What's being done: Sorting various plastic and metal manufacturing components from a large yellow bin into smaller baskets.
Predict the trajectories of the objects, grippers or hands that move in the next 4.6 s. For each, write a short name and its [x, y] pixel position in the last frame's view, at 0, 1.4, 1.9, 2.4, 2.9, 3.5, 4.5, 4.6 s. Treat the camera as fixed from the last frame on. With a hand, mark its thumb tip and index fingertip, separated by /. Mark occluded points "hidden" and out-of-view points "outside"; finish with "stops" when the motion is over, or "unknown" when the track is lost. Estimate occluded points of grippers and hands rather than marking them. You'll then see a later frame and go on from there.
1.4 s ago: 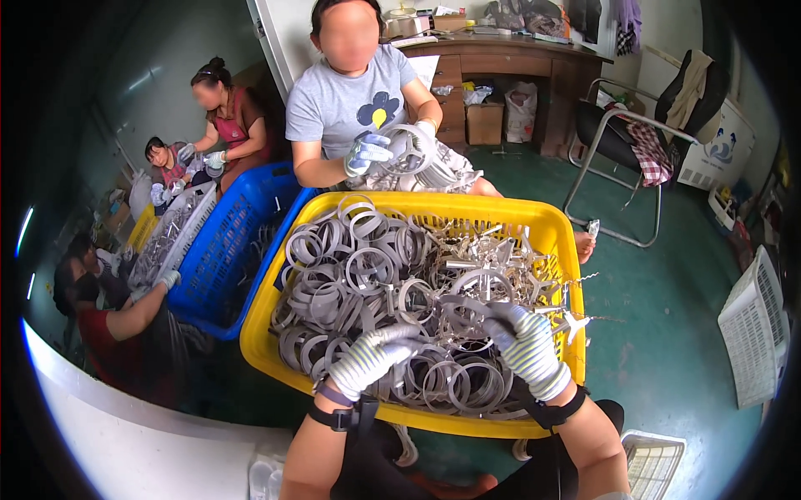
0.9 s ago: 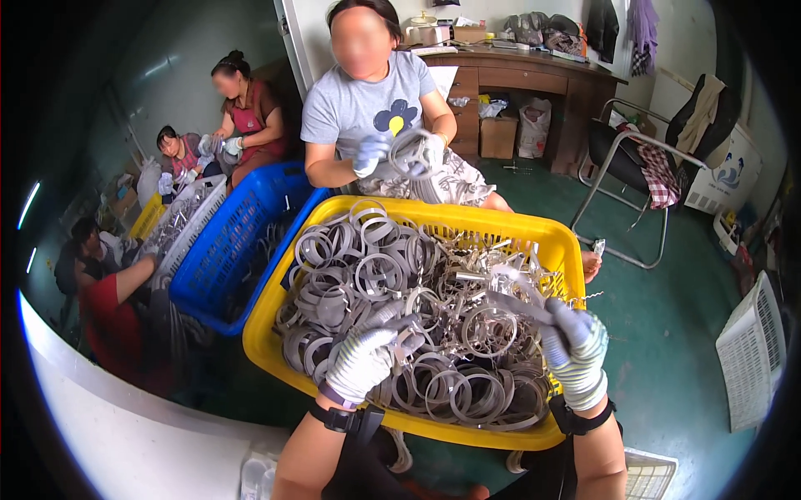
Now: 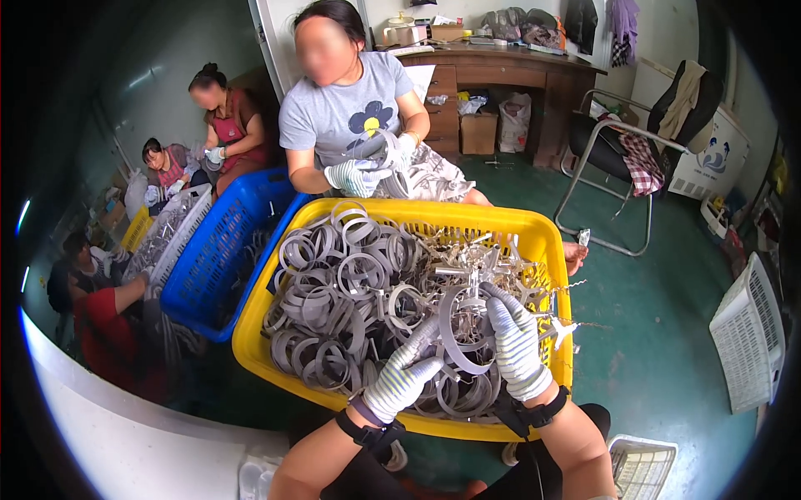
bunch of grey metal rings: [466, 330] [443, 359] [441, 360] [418, 352] [376, 317] [383, 319] [452, 355] [452, 356]
left hand: [436, 363]/[438, 319] [423, 352]/[422, 314] [422, 359]/[426, 309] [401, 336]/[400, 311] [343, 308]/[350, 290] [351, 308]/[358, 289] [434, 349]/[445, 327] [432, 349]/[443, 327]
right hand: [489, 302]/[477, 290] [463, 335]/[447, 333] [459, 336]/[436, 330] [450, 344]/[425, 351] [421, 377]/[418, 361] [480, 348]/[479, 337] [477, 339]/[467, 330] [475, 341]/[465, 332]

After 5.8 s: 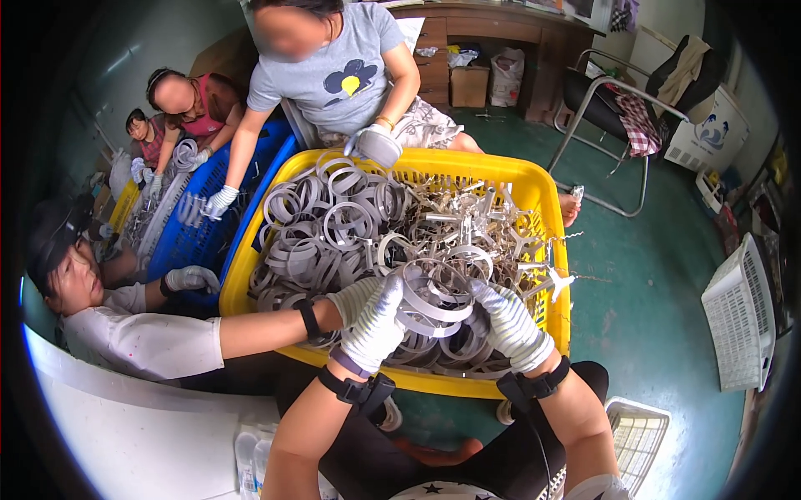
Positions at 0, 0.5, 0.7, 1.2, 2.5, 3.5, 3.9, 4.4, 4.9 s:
bunch of grey metal rings: [434, 297] [387, 270] [385, 265] [373, 258] [432, 298] [431, 293] [430, 290] [440, 286] [696, 410]
left hand: [393, 274]/[424, 270] [325, 255]/[375, 247] [329, 251]/[382, 247] [311, 251]/[362, 238] [407, 298]/[405, 265] [403, 293]/[407, 265] [387, 287]/[405, 264] [354, 291]/[409, 261] [366, 270]/[386, 260]
right hand: [474, 282]/[464, 283] [440, 349]/[435, 331] [440, 349]/[435, 334] [430, 346]/[428, 341] [468, 278]/[457, 270] [476, 280]/[462, 272] [490, 268]/[471, 266] [424, 331]/[415, 308] [648, 418]/[646, 413]

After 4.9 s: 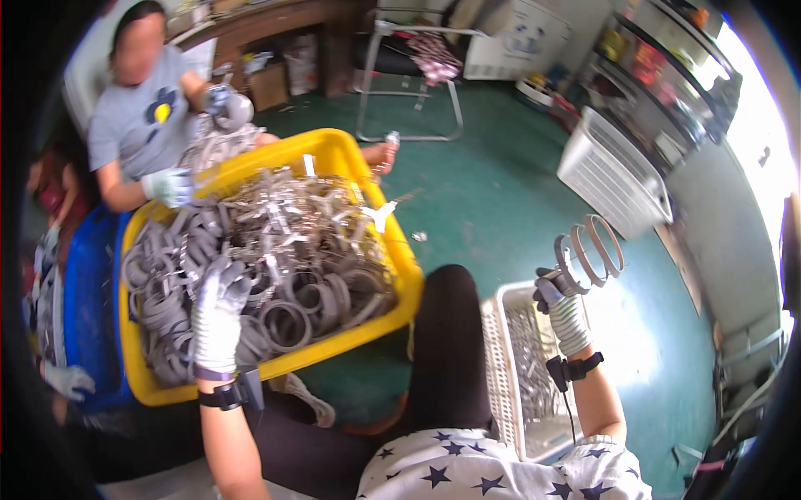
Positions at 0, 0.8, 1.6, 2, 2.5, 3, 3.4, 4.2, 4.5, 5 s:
bunch of grey metal rings: [589, 255] [555, 321] hidden hidden hidden hidden hidden hidden hidden hidden
small orange plastic stool: [379, 422] [379, 422] [379, 422] [379, 422] [379, 422] [379, 422] [410, 404] [496, 423] [507, 407] [496, 254]
left hand: [211, 276]/[224, 261] [221, 359]/[233, 345] [269, 421]/[271, 400] [287, 421]/[290, 400] [312, 406]/[320, 386] [380, 372]/[375, 360] [397, 381]/[397, 383] [501, 422]/[496, 439] [521, 392]/[534, 417] [503, 254]/[526, 276]
right hand: [543, 285]/[539, 282] [549, 344]/[549, 339] [479, 285]/[491, 253] [441, 319]/[439, 290] [391, 361]/[392, 349] [516, 268]/[513, 253] [493, 324]/[491, 316] [559, 347]/[555, 346] [565, 336]/[559, 338] [525, 188]/[525, 195]

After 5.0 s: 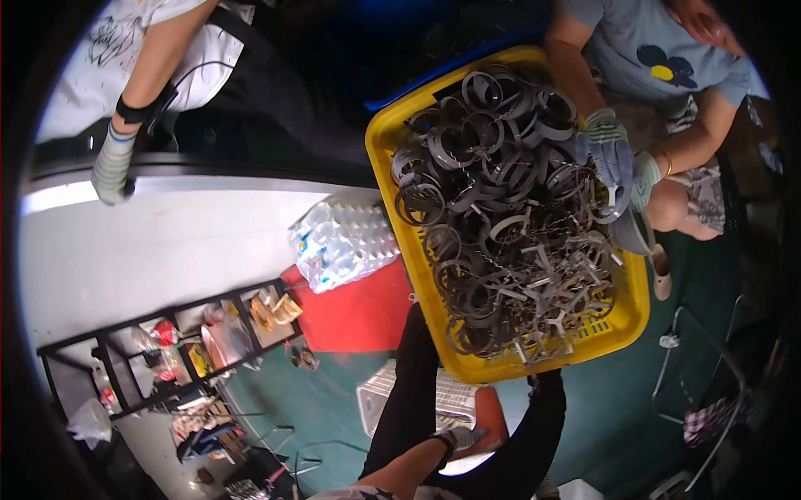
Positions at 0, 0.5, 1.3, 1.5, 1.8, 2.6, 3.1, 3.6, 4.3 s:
pink face mask: hidden [416, 226] [416, 226] [416, 226] [424, 218] [292, 231] [297, 236] stops
small orange plastic stool: [486, 427] [541, 438] [515, 460] [510, 460] [503, 460] [484, 460] [544, 454] [604, 441] [618, 441]
left hand: [483, 432]/[467, 437] [540, 443]/[537, 449] [562, 407]/[572, 414] [567, 384]/[579, 392] [567, 380]/[579, 389] [553, 357]/[570, 362] [559, 376]/[569, 380] [624, 433]/[615, 438] [644, 421]/[635, 429]
right hand: [532, 464]/[531, 461] [619, 402]/[624, 392] [406, 304]/[407, 293] [413, 253]/[410, 240] [440, 242]/[430, 223] [313, 246]/[301, 238] [451, 401]/[452, 392] [626, 414]/[623, 403] [673, 380]/[673, 360]

